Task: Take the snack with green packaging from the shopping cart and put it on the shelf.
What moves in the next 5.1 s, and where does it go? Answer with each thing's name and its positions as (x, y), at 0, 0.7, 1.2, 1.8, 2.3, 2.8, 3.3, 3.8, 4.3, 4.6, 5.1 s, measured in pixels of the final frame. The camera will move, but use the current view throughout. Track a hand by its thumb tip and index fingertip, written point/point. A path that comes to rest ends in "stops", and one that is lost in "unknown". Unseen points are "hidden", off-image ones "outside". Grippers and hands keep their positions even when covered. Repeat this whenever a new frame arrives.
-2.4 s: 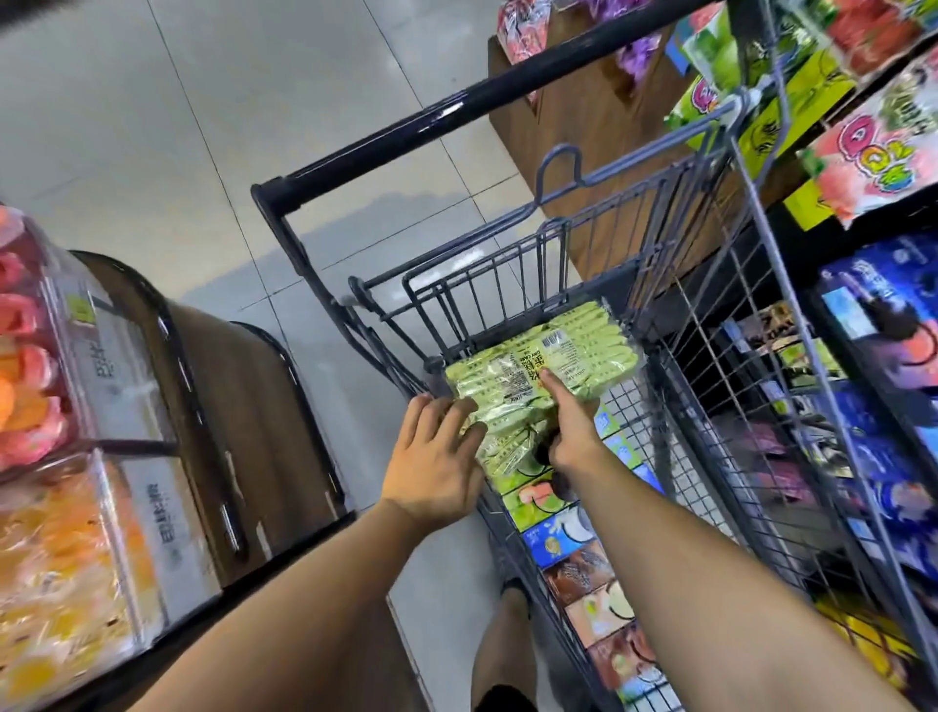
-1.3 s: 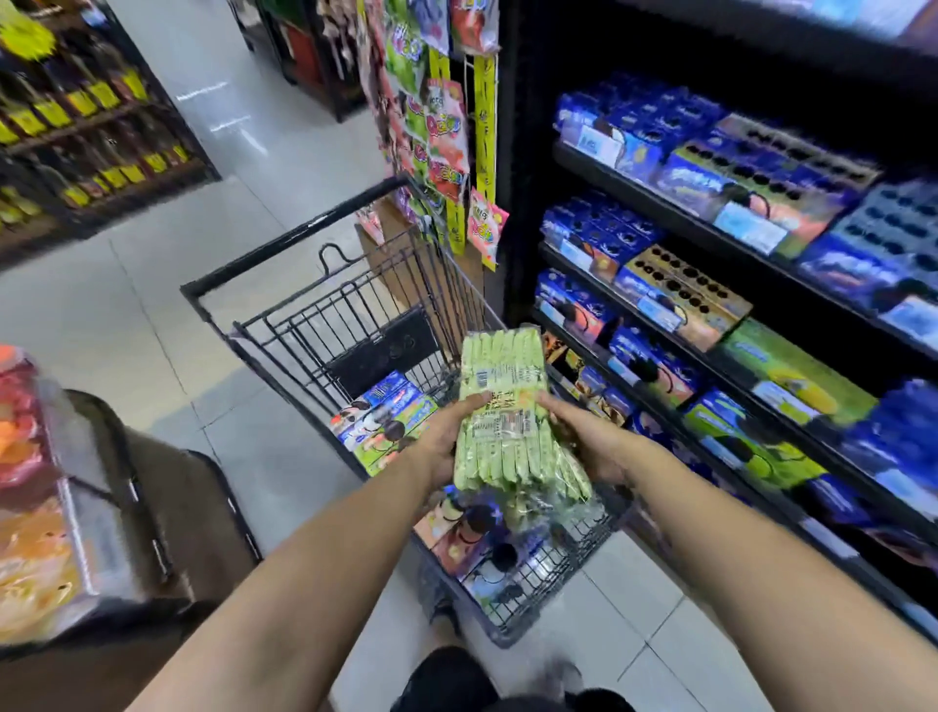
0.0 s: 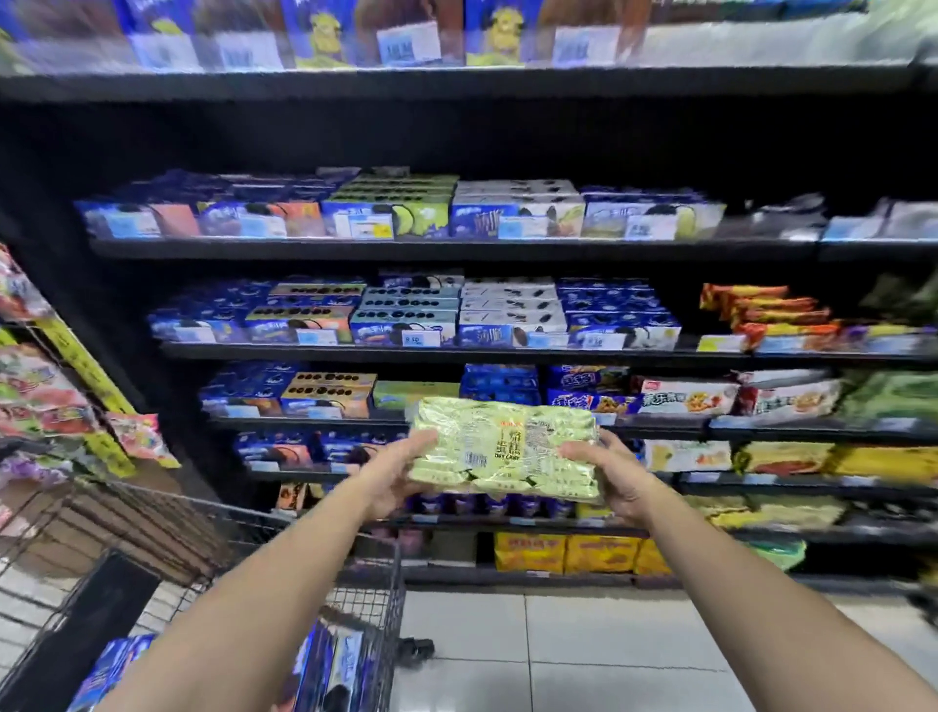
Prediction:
light green dry cake packs: (506, 448) (694, 160) outside (726, 29) (702, 38) (688, 43) (700, 48) (718, 34) (714, 27) (714, 27) hidden
left hand: (440, 438)/(442, 442) (756, 72)/(664, 103) outside outside (729, 36)/outside (761, 25)/outside (761, 17)/outside (799, 13)/(786, 7) (677, 228)/(656, 208) (516, 350)/(494, 335) (198, 588)/(186, 585)
right hand: (556, 451)/(577, 425) outside/(927, 63) outside outside (814, 34)/outside (782, 39)/outside (823, 5)/outside (831, 19)/(839, 5) (703, 213)/(697, 194) (553, 317)/(544, 297) (287, 523)/(279, 498)

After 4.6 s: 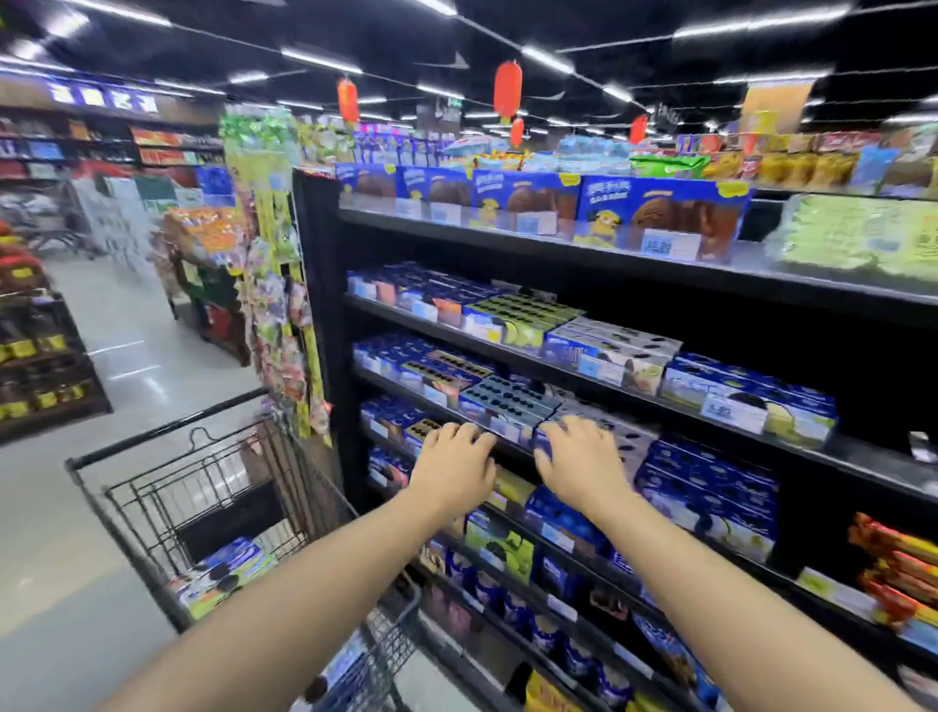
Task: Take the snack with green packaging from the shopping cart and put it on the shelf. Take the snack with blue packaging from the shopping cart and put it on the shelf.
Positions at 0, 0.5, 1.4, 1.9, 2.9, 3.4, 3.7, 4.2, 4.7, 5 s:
blue and brown chocolate Oreo box: hidden (283, 649) (283, 649) (283, 649) (283, 649) (281, 639) (281, 641) (295, 616) (317, 496) (329, 456)
left hand: (490, 459)/(489, 443) (245, 509)/(244, 505) (252, 522)/(258, 521) (263, 579)/(281, 569) (250, 647)/(302, 602) (250, 649)/(302, 602) (253, 648)/(303, 601) (292, 588)/(302, 580) (326, 467)/(326, 478) (320, 437)/(320, 446)
right hand: (537, 449)/(546, 431) (305, 502)/(315, 486) (304, 524)/(311, 522) (308, 607)/(318, 614) (317, 597)/(319, 626) (324, 587)/(326, 621) (302, 600)/(331, 616) (290, 593)/(323, 604) (311, 480)/(319, 494) (342, 475)/(360, 485)

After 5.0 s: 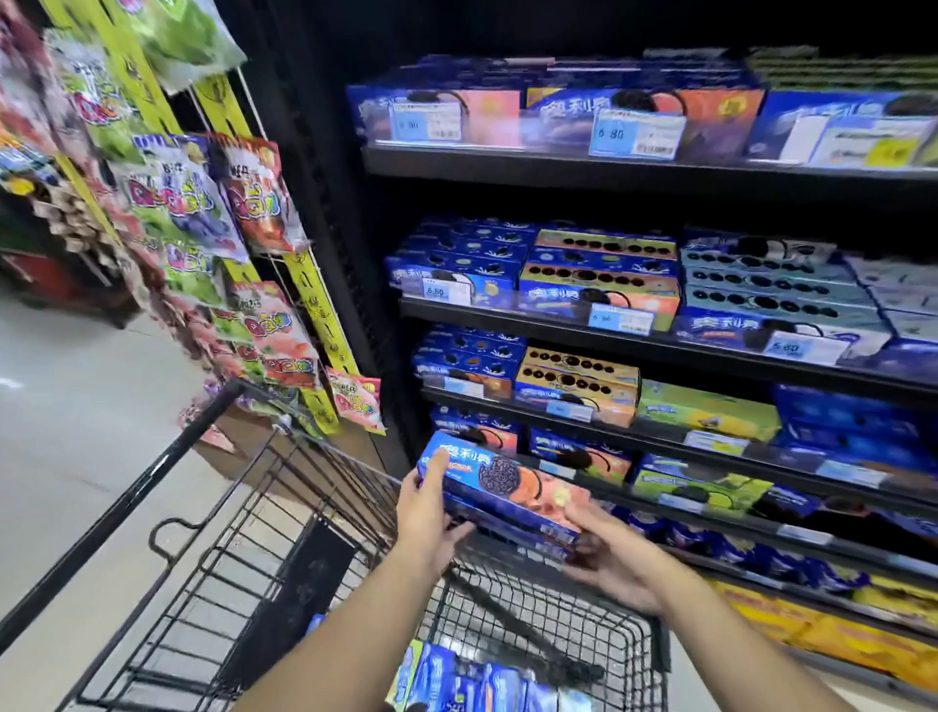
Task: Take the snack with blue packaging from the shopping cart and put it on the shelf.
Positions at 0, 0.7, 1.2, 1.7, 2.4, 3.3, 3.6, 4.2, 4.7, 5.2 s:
blue and brown chocolate Oreo box: (503, 492) (473, 387) (466, 356) stops
blue and cream-yellow Oreo box: (500, 693) (500, 693) (500, 693) (500, 693) (500, 693) outside (496, 696) (536, 520) (580, 427) (591, 383)
left hand: (449, 455)/(445, 466) (454, 410)/(448, 382) (463, 401)/(457, 362) (457, 402)/(454, 365) (471, 596)/(470, 597) (453, 701)/(458, 638) (486, 623)/(479, 593) (513, 495)/(486, 475) (555, 467)/(537, 441) (553, 528)/(560, 520)
right hand: (558, 523)/(554, 509) (495, 425)/(510, 384) (490, 376)/(521, 323) (511, 368)/(518, 356) (512, 614)/(515, 597) outside/(499, 693) (482, 711)/(496, 656) (576, 578)/(573, 538) (599, 480)/(624, 435) (623, 413)/(640, 353)

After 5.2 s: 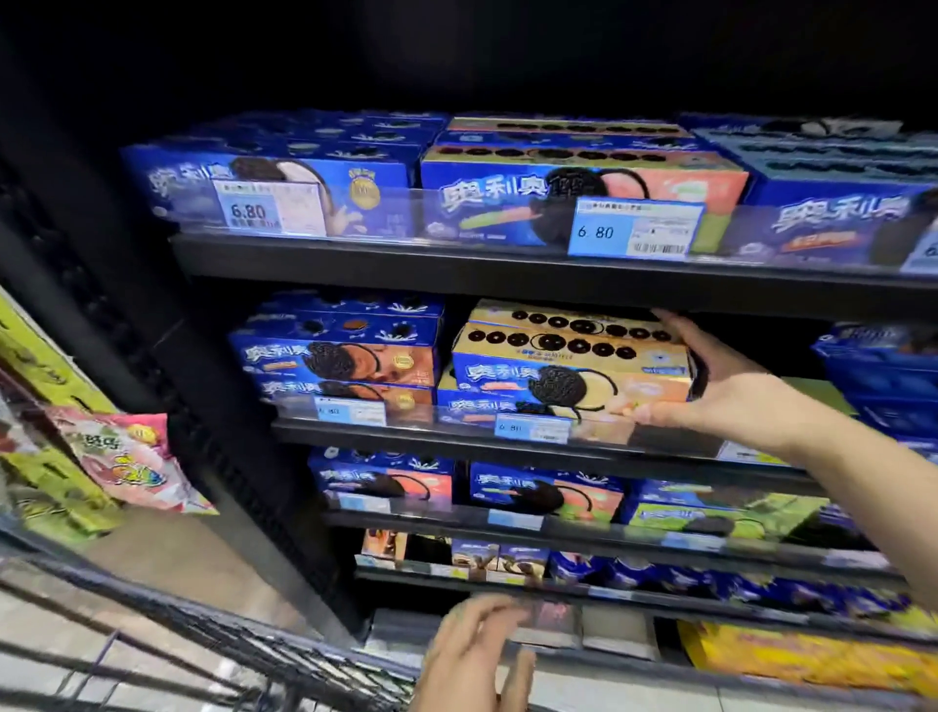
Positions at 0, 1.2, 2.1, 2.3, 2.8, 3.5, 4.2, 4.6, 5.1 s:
blue and cream-yellow Oreo box: (572, 374) (538, 369) stops
left hand: (540, 663)/(548, 638) (526, 659)/(521, 634) outside outside outside outside outside outside outside
right hand: (635, 422)/(640, 317) (625, 532)/(637, 472) outside outside outside outside outside outside outside

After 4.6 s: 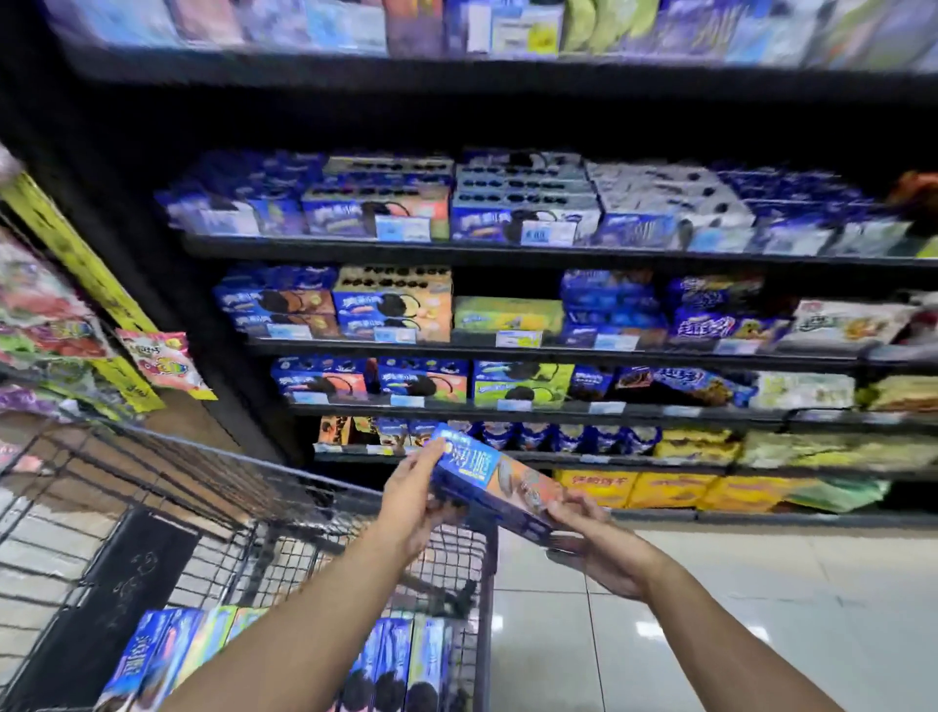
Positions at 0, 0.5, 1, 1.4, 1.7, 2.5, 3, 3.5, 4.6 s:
blue and brown Oreo Thins boxes: (498, 486) (628, 394) (639, 338) (626, 308) (628, 304) (617, 304) stops
blue original Oreo box: (289, 688) (289, 688) (289, 688) (289, 688) (289, 688) (289, 688) (289, 688) (289, 688) (305, 672)
left hand: (445, 447)/(445, 455) (589, 398)/(566, 384) (600, 358)/(584, 327) (593, 321)/(579, 322) (591, 313)/(571, 281) (575, 376)/(572, 386) (348, 558)/(344, 552) (208, 686)/(230, 628) (217, 698)/(258, 607)
right hand: (548, 514)/(553, 506) (681, 427)/(675, 381) (679, 360)/(682, 322) (662, 324)/(669, 301) (662, 311)/(682, 280) (639, 367)/(639, 367) (411, 546)/(413, 551) (279, 608)/(311, 596) (279, 683)/(311, 636)

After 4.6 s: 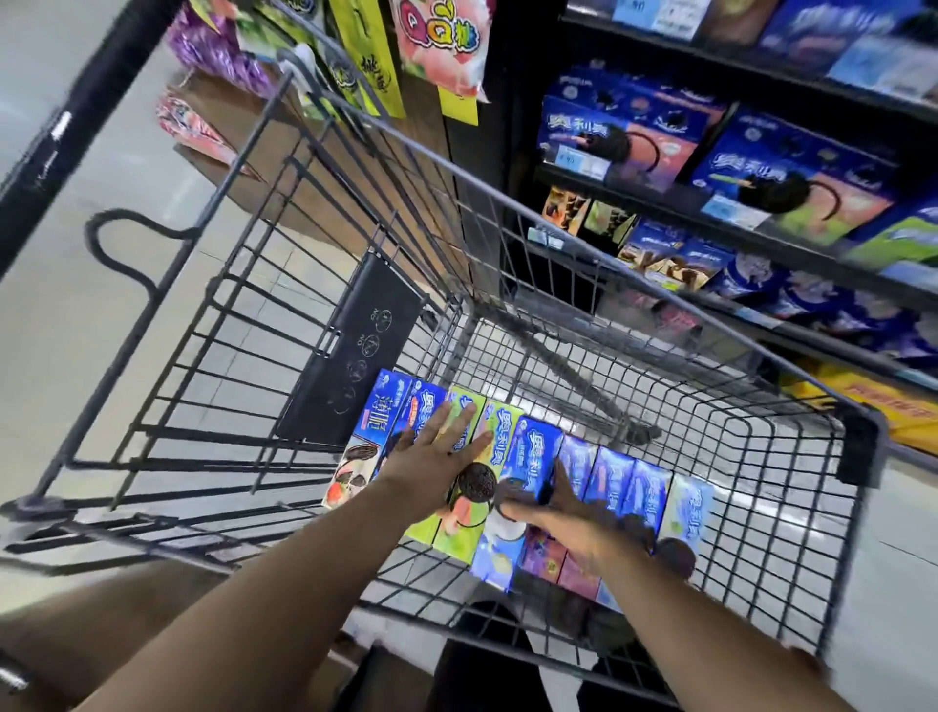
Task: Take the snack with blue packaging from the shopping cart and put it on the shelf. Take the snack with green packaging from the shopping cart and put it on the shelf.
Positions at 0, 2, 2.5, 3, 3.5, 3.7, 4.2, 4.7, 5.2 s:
blue original Oreo box: (516, 502) hidden hidden outside stops
green and pink Oreo box: (476, 483) (476, 483) (476, 483) (476, 483) (476, 483) (476, 483) (468, 483) (469, 489) (722, 398)

